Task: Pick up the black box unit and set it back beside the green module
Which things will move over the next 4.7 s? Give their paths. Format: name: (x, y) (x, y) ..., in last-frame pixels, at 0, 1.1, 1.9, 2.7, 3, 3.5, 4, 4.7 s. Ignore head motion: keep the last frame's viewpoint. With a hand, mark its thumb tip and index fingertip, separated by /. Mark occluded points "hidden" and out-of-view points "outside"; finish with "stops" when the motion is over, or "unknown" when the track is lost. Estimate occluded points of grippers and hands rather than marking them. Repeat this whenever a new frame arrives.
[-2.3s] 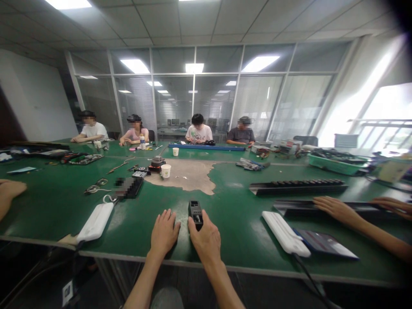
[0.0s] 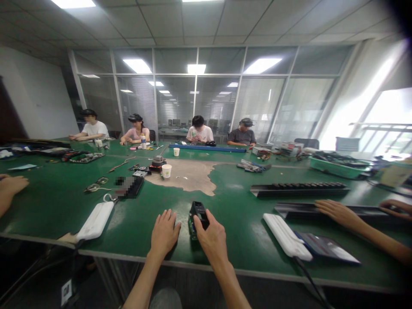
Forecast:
black box unit casing: (199, 216) (194, 223) (194, 223) (200, 211) (213, 219) (213, 224) (213, 223) (194, 217)
right hand: (198, 216)/(206, 210) (193, 229)/(201, 219) (190, 228)/(200, 217) (198, 215)/(209, 204) (211, 222)/(221, 213) (210, 229)/(221, 217) (210, 224)/(219, 215) (191, 220)/(201, 210)

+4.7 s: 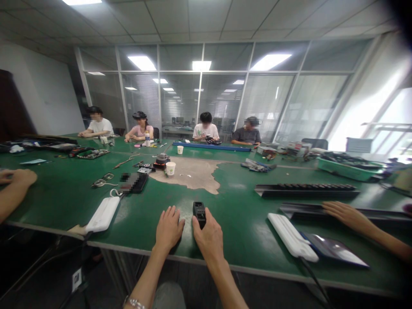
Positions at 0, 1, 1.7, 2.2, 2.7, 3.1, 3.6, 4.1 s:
black box unit casing: (200, 215) (201, 221) (200, 220) (215, 213) (216, 220) stops
right hand: (197, 217)/(206, 208) (195, 224)/(209, 212) (197, 224)/(207, 215) (214, 216)/(223, 207) (215, 222)/(224, 214) (216, 225)/(226, 214) (216, 226)/(224, 214) (218, 224)/(225, 215)

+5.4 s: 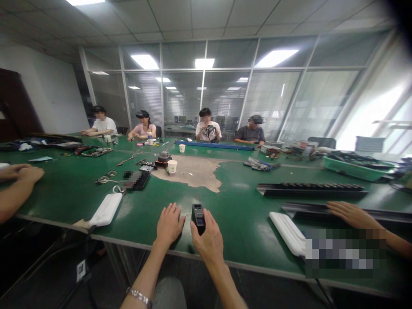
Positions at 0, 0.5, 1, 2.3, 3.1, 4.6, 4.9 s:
black box unit casing: (198, 218) (199, 219) (199, 221) (200, 223) (199, 221) (218, 222) (212, 216)
right hand: (195, 222)/(204, 209) (194, 223)/(212, 207) (194, 225)/(212, 208) (197, 227)/(209, 211) (197, 226)/(209, 214) (216, 226)/(225, 215) (212, 218)/(219, 208)

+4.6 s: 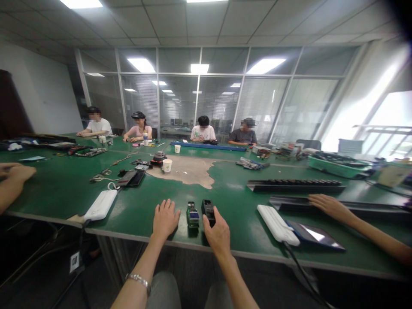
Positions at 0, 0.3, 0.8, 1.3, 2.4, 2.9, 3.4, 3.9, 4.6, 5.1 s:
black box unit casing: (209, 213) (203, 206) (192, 206) (192, 213) (205, 206) (207, 214) (208, 214) (194, 206) (191, 214) (191, 212)
right hand: (207, 215)/(215, 207) (202, 207)/(209, 199) (189, 209)/(197, 200) (187, 216)/(198, 205) (204, 209)/(211, 199) (205, 217)/(214, 206) (206, 215)/(212, 207) (192, 207)/(200, 198) (186, 218)/(198, 204) (188, 215)/(198, 203)

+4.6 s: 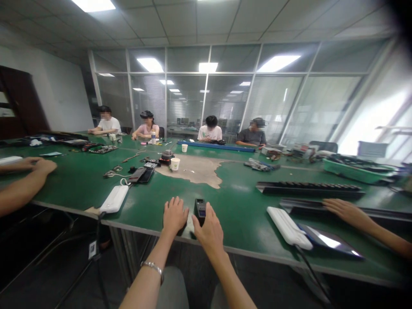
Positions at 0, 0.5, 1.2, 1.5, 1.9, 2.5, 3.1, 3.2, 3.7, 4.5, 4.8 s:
black box unit casing: (200, 212) (201, 210) (216, 201) (218, 210) (218, 212) (218, 212) (217, 201) (212, 202) (202, 205) (201, 212) (201, 212)
right hand: (196, 215)/(208, 202) (198, 213)/(207, 202) (217, 202)/(225, 193) (220, 211)/(227, 201) (214, 214)/(227, 202) (216, 215)/(223, 205) (218, 203)/(226, 195) (211, 202)/(220, 192) (200, 209)/(208, 196) (197, 214)/(205, 202) (198, 215)/(205, 205)

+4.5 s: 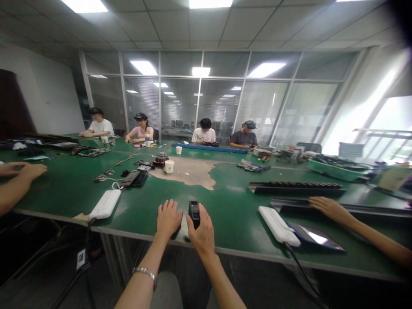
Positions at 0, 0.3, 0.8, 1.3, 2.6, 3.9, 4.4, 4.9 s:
black box unit casing: (194, 214) (194, 214) (194, 213) (210, 199) (212, 213) (194, 208) (194, 213) (194, 214)
right hand: (190, 215)/(198, 203) (191, 216)/(198, 206) (191, 215)/(202, 203) (209, 201)/(220, 191) (211, 210)/(220, 204) (193, 211)/(204, 198) (191, 214)/(203, 205) (189, 215)/(206, 207)

